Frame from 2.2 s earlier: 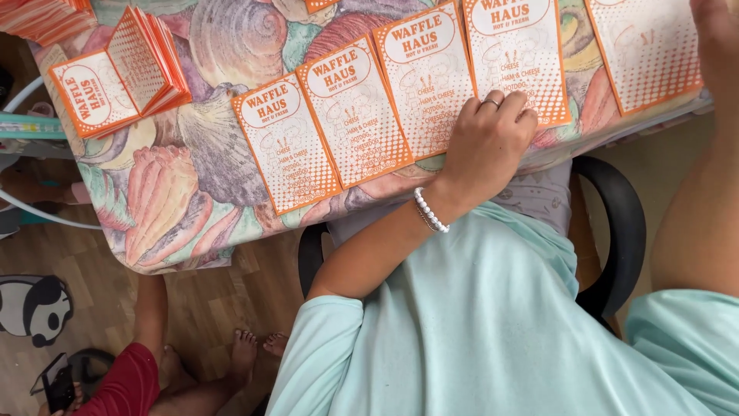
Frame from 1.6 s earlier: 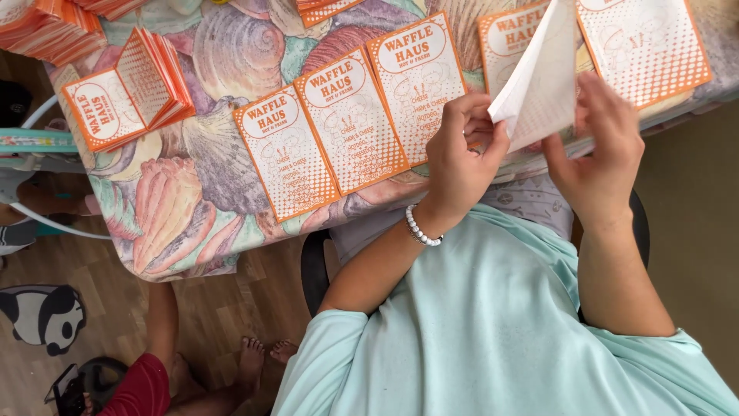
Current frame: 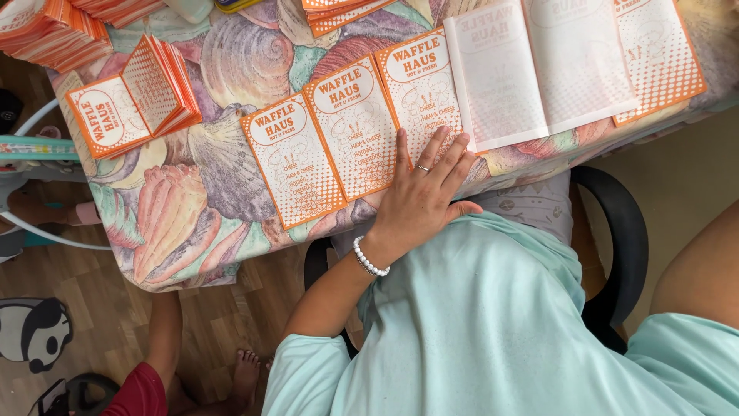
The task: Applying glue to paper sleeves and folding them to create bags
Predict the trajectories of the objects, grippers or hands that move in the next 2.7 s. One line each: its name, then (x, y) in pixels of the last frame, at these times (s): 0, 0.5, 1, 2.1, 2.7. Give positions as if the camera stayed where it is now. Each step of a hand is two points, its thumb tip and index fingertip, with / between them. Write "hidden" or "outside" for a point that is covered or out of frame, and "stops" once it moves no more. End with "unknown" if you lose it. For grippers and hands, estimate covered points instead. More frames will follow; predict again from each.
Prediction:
white glue bottle with red tip: hidden hidden (629, 103) (558, 113) (579, 113)
left hand: (487, 213)/(473, 152) (487, 217)/(479, 154) (485, 213)/(481, 147) (468, 215)/(482, 152) (467, 215)/(482, 153)

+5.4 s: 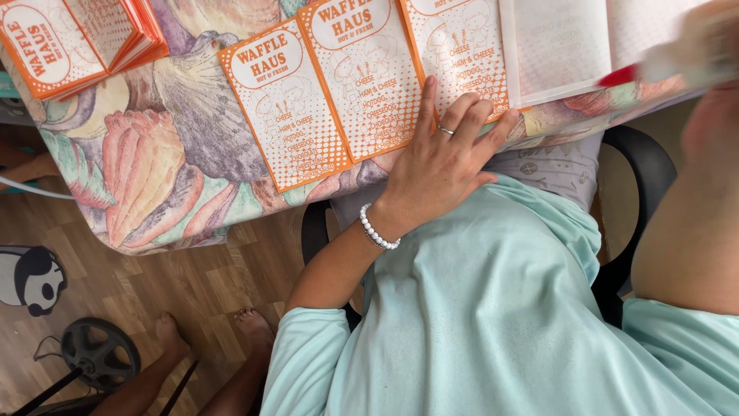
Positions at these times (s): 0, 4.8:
orange and white Waffle Haus paper sleeve: (583, 44) (735, 19)
white glue bottle with red tip: (681, 60) outside
left hand: (493, 184)/(515, 111) outside
right hand: outside/(696, 39) outside

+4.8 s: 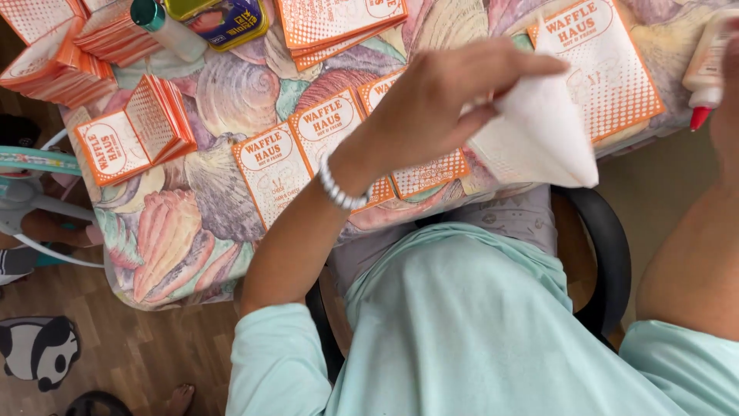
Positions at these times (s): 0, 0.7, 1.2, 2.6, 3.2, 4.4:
orange and white Waffle Haus paper sleeve: (533, 129) (487, 202) hidden (490, 190) (480, 169) (470, 169)
left hand: (494, 99)/(559, 64) (393, 169)/(394, 143) (480, 208)/(479, 193) (444, 161)/(444, 155) (467, 205)/(441, 146) (465, 216)/(440, 148)
right hand: (736, 29)/(704, 103) (516, 162)/(478, 128) (510, 199)/(465, 161) (520, 132)/(560, 65) (470, 110)/(468, 92) (480, 155)/(458, 125)

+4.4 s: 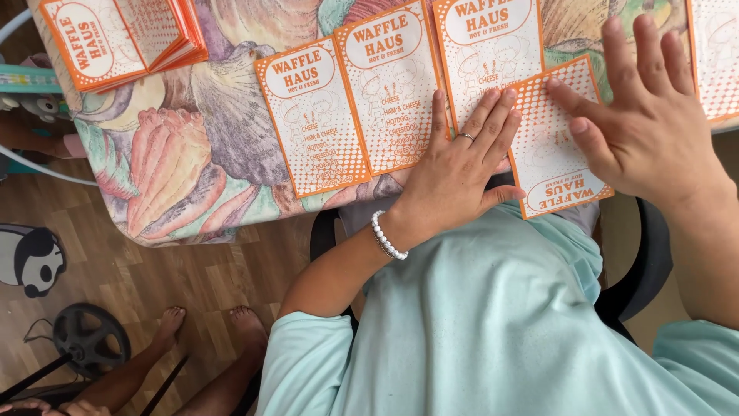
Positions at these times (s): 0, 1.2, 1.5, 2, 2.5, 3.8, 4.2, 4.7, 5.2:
orange and white Waffle Haus paper sleeve: (554, 141) (562, 134) (562, 136) (558, 133) (563, 134) (542, 108) stops
left hand: (528, 195)/(519, 108) (527, 198)/(520, 111) (526, 198)/(516, 112) (523, 197)/(518, 112) (529, 199)/(518, 111) (573, 188)/(567, 86) (594, 231)/(691, 17) (610, 281)/(656, 173) (480, 221)/(548, 82)
right hand: (574, 125)/(547, 82) (634, 102)/(646, 25) (613, 124)/(605, 54) (594, 123)/(591, 50) (725, 90)/(714, 36) outside/(704, 107) (570, 259)/(571, 173) outside (495, 257)/(482, 205)

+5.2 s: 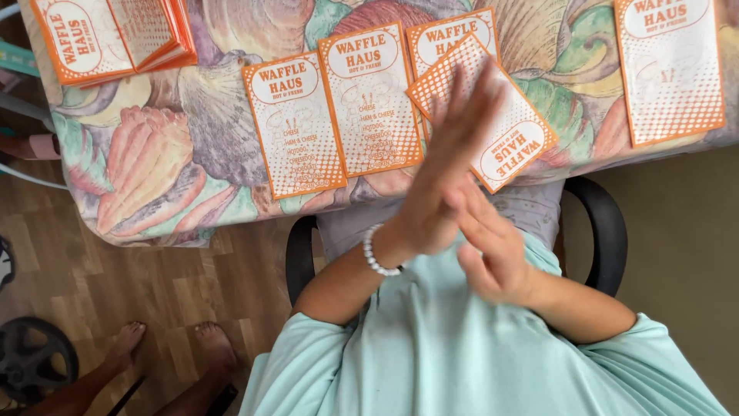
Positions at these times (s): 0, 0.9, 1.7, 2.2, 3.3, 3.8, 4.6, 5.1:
orange and white Waffle Haus paper sleeve: (499, 121) (492, 109) (516, 138) (515, 142) (503, 125) (511, 137) (538, 129) (537, 129)
left hand: (451, 202)/(508, 87) (477, 158)/(449, 95) (477, 152)/(471, 117) (472, 131)/(460, 96) (471, 197)/(460, 129) (472, 196)/(461, 127) (472, 200)/(460, 130) (468, 208)/(471, 145)
right hand: (466, 252)/(455, 203) (495, 25)/(548, 41) (598, 160)/(620, 167) (597, 165)/(595, 173) (485, 139)/(464, 107) (533, 120)/(509, 90) (627, 90)/(598, 63) (584, 128)/(612, 101)

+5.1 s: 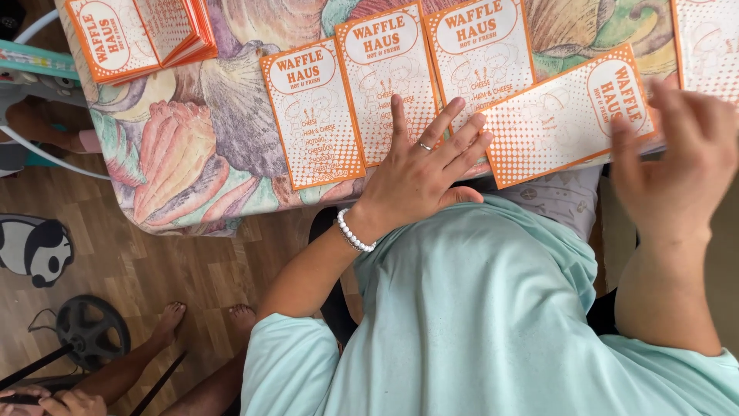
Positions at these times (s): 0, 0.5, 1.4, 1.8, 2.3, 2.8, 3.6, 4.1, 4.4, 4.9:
orange and white Waffle Haus paper sleeve: (563, 116) (570, 125) (599, 163) (558, 156) (553, 158) (561, 136) (541, 118) (560, 116) (570, 110) (571, 112)
left hand: (487, 201)/(491, 134) (485, 208)/(485, 162) (514, 178)/(514, 170) (478, 162)/(473, 155) (461, 163)/(457, 159) (487, 131)/(481, 133) (527, 171)/(520, 99) stops
right hand: (621, 113)/(655, 82) (656, 150)/(635, 163) (685, 192)/(731, 106) (602, 112)/(700, 35) (611, 110)/(653, 93) (621, 80)/(700, 8) (553, 104)/(553, 59) (613, 96)/(620, 32) (673, 71)/outside (696, 93)/(720, 10)

